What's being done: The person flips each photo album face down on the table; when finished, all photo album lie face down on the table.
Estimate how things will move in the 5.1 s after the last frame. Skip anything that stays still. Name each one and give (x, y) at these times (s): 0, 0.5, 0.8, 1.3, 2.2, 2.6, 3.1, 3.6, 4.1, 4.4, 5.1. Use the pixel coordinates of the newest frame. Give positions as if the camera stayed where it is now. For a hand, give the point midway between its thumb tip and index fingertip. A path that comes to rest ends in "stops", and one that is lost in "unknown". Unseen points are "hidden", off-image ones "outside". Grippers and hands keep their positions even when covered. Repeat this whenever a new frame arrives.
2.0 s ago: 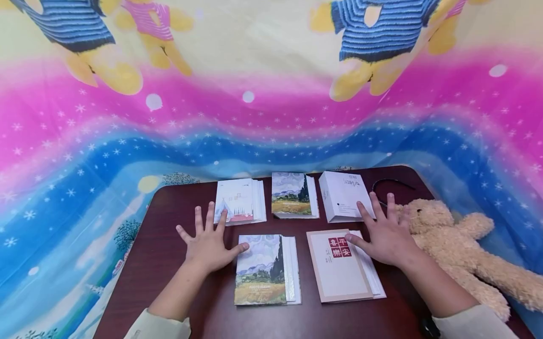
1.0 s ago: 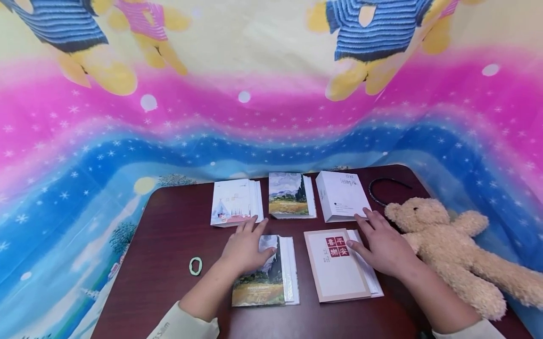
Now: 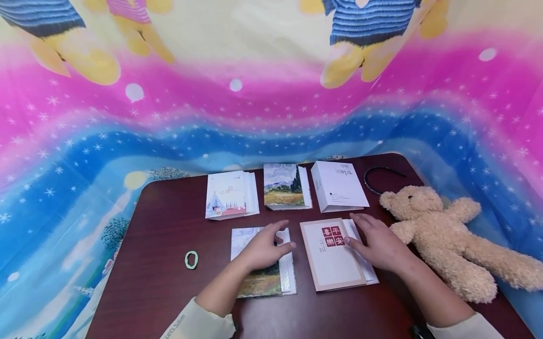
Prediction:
beige photo album with red Chinese characters: (335, 254) (335, 254) (335, 254) (335, 253) (339, 249) (339, 247) (338, 245) (338, 244) (337, 240) (338, 240) (343, 238)
left hand: (294, 233) (306, 238) (311, 243) (317, 247) (323, 242) (323, 237) (321, 236) (324, 236) (328, 234) (331, 235) (340, 241)
right hand: (352, 227) (351, 235) (351, 238) (354, 239) (351, 240) (349, 241) (349, 235) (331, 222) (328, 215) (329, 215) (344, 214)

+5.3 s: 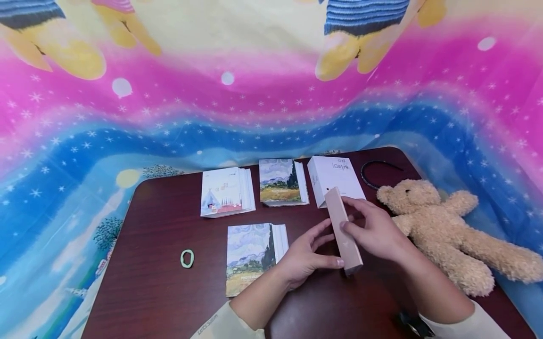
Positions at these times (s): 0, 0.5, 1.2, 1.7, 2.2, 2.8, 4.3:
beige photo album with red Chinese characters: (343, 233) (351, 234) (356, 236) (358, 238) (359, 239) (353, 241) (346, 244)
left hand: (341, 239) (345, 251) (347, 259) (344, 263) (342, 263) (336, 264) (332, 266)
right hand: (345, 210) (358, 212) (371, 215) (378, 220) (383, 223) (379, 227) (369, 240)

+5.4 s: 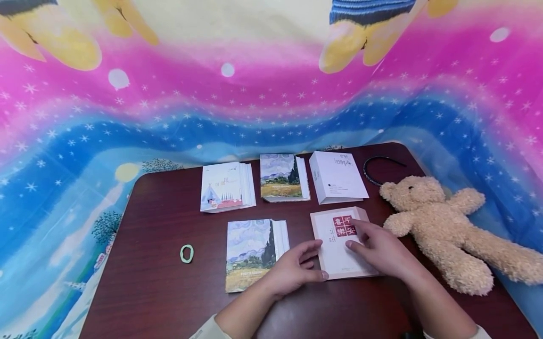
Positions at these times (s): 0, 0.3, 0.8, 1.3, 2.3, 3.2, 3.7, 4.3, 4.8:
left hand: (328, 259) (321, 254) (304, 251) (283, 249) (249, 248) (233, 251) (238, 249) (242, 246) (248, 245)
right hand: (351, 232) (339, 233) (324, 236) (309, 237) (290, 242) (283, 248) stops

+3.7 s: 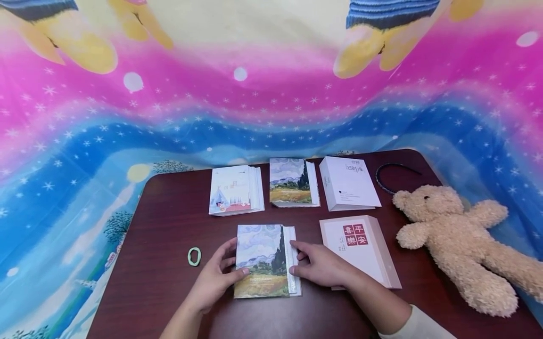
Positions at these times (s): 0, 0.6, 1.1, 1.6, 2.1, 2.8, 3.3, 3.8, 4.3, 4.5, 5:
landscape painting photo album with green spine: (266, 261) (267, 259) (270, 257) (273, 255) (278, 254) (278, 249) (276, 246) (276, 245) (277, 245) stops
left hand: (245, 254) (250, 252) (255, 251) (257, 248) (264, 246) (267, 242) (269, 243) (268, 243) (268, 240) (269, 241) (273, 246)
right hand: (291, 256) (290, 255) (289, 253) (285, 255) (277, 251) (271, 240) (272, 235) (274, 234) (280, 233) (283, 233) (288, 232)

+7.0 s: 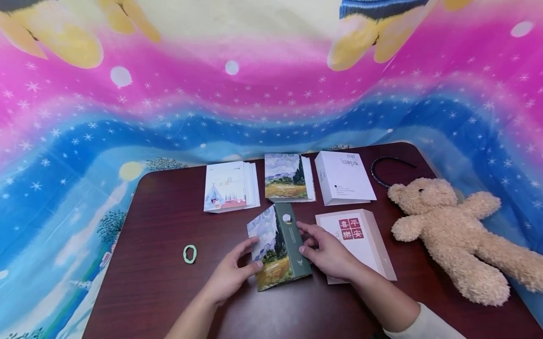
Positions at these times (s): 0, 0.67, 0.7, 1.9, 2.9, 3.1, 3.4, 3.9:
landscape painting photo album with green spine: (279, 246) (269, 250) (269, 250) (260, 255) stops
left hand: (263, 251) (251, 254) (250, 254) (241, 257) (240, 249) stops
right hand: (301, 237) (294, 243) (294, 243) (288, 254) (289, 256) (288, 256) (287, 258) (290, 251)

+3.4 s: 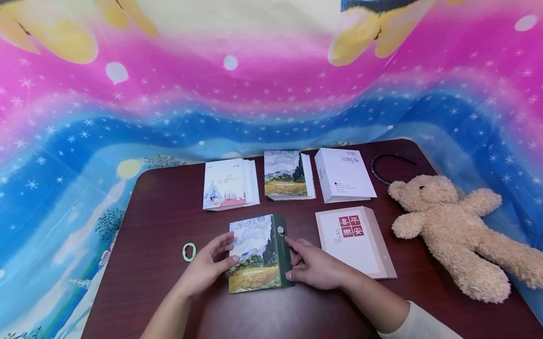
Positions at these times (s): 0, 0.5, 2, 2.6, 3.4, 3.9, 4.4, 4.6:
left hand: (238, 246) (240, 246) (280, 227) (305, 219) (320, 206) (325, 200) (332, 195) (332, 192)
right hand: (287, 256) (290, 249) (316, 220) (328, 208) (347, 190) (357, 173) (354, 158) (352, 158)

